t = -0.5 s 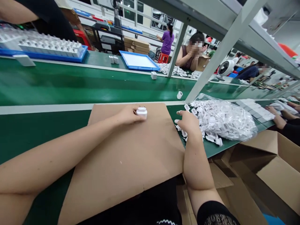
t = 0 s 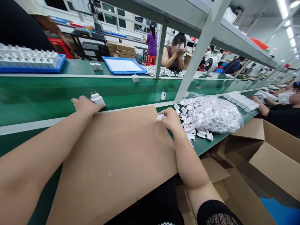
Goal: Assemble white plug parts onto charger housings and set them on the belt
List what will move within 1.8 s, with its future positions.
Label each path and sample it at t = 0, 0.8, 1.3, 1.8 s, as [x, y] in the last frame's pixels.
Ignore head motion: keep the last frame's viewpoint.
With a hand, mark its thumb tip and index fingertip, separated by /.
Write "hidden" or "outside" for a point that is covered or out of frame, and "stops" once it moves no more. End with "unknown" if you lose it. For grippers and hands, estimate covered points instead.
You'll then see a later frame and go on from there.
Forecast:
white plug part: [160, 117] [145, 126] [147, 115] [138, 123]
open white charger housing: [163, 96] [163, 96] [140, 110] hidden
left hand: [107, 98]/[94, 99] [151, 101]/[158, 92] [142, 115]/[137, 113] unknown
right hand: [163, 120]/[160, 116] [146, 128]/[146, 127] [144, 115]/[145, 114] [133, 122]/[136, 119]

